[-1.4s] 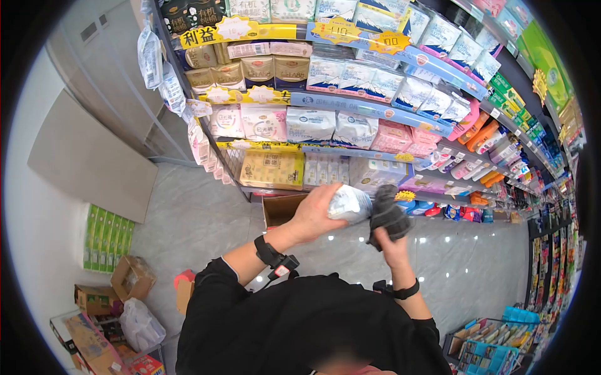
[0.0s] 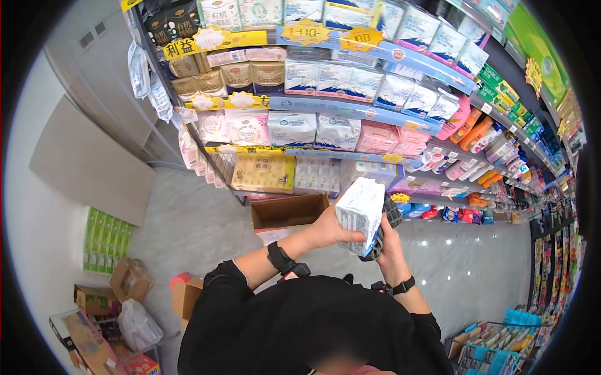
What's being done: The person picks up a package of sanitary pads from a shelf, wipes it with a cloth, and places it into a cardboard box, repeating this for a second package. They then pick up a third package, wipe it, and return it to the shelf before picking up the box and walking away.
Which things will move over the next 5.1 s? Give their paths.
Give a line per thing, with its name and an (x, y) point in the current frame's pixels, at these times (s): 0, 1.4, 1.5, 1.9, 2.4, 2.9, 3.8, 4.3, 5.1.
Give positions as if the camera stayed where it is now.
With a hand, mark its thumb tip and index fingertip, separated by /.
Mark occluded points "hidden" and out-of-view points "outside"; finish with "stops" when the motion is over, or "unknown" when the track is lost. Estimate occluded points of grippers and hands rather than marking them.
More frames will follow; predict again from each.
white and blue sanitary pad package: (361, 215) (456, 208) (458, 201) (449, 179) (424, 158) (451, 171) (452, 154) (452, 114) (447, 101)
dark gray checked cloth: (387, 221) (459, 219) (463, 213) (458, 193) (451, 170) (468, 164) (467, 160) (467, 174) (464, 177)
left hand: (364, 240)/(366, 198) (462, 209)/(449, 190) (461, 203)/(445, 181) (451, 203)/(434, 158) (414, 153)/(416, 154) (451, 161)/(443, 157) (453, 162)/(435, 145) (450, 124)/(434, 102) (444, 104)/(434, 98)
right hand: (383, 213)/(371, 211) (465, 213)/(453, 209) (466, 210)/(457, 204) (452, 193)/(448, 185) (453, 171)/(448, 163) (469, 169)/(456, 159) (466, 166)/(459, 155) (471, 173)/(465, 166) (467, 177)/(461, 170)

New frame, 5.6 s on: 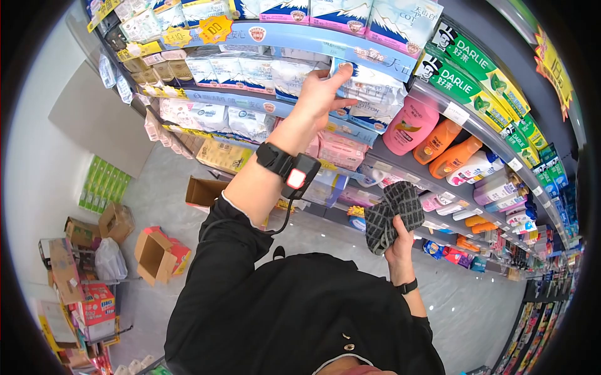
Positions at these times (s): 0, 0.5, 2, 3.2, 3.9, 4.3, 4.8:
dark gray checked cloth: (393, 216) (395, 220) (386, 233) (388, 229) (394, 235) (421, 243) (402, 233)
left hand: (348, 67)/(337, 72) (351, 72)/(334, 73) (372, 127)/(367, 89) (361, 114)/(356, 80) (391, 153)/(400, 138) (384, 144)/(387, 127) (386, 146)/(389, 127)
right hand: (397, 216)/(398, 203) (400, 220)/(400, 208) (391, 234)/(392, 222) (391, 231)/(393, 219) (394, 236)/(395, 224) (424, 244)/(424, 234) (401, 233)/(399, 226)

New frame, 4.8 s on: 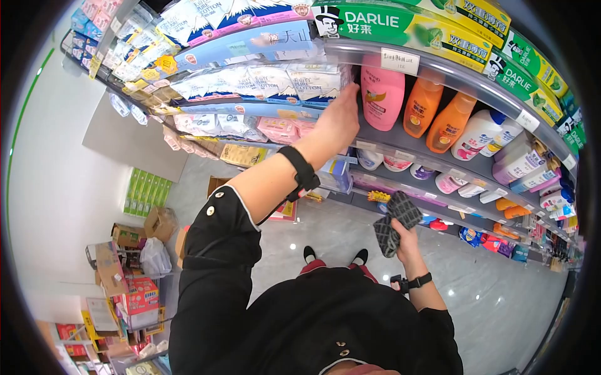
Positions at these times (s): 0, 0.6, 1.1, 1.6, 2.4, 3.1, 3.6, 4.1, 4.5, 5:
dark gray checked cloth: (395, 221) (411, 257) (412, 256) (406, 242) (319, 230) (269, 179) (202, 191) (148, 202) (116, 209) (73, 238)
long open cardboard box with red and white sides: (280, 210) (280, 210) (280, 210) (280, 210) (280, 210) (244, 196) (245, 195) (164, 217) (113, 217) (72, 252)
left hand: (348, 124)/(349, 101) (343, 115)/(350, 98) (356, 110)/(362, 91) (303, 225)/(299, 210) (223, 254)/(222, 254) (207, 289)/(210, 293) (206, 302)/(210, 306) (177, 316)/(179, 318) (150, 306)/(151, 307) (144, 321)/(147, 324)
right hand: (393, 221)/(393, 213) (411, 255)/(415, 244) (413, 256)/(414, 248) (403, 243)/(405, 234) (314, 238)/(317, 232) (260, 185)/(266, 190) (263, 184)/(268, 183) (152, 209)/(157, 208) (111, 210)/(113, 208) (76, 245)/(75, 240)

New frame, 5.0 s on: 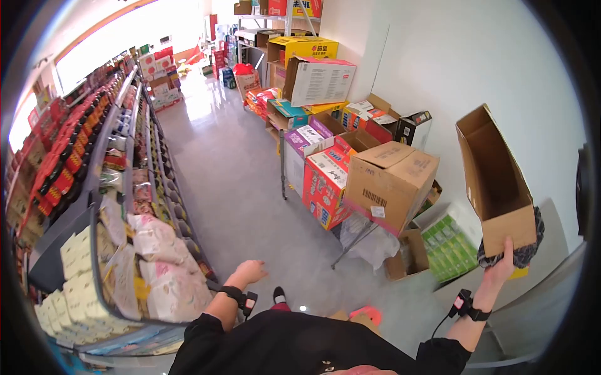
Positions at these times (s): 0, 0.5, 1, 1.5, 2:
dark gray checked cloth: (521, 244) (471, 109) (397, 46) (318, 18) (317, 31)
long open cardboard box with red and white sides: (496, 183) (420, 85) (366, 45) (305, 21) (296, 35)
left hand: (267, 274)/(262, 264) (266, 212)/(262, 206) (249, 188)/(243, 186) (216, 166)/(213, 167) (210, 167)/(206, 171)
right hand: (508, 240)/(512, 232) (455, 109)/(462, 102) (383, 49)/(388, 42) (307, 25)/(313, 18) (310, 35)/(314, 25)

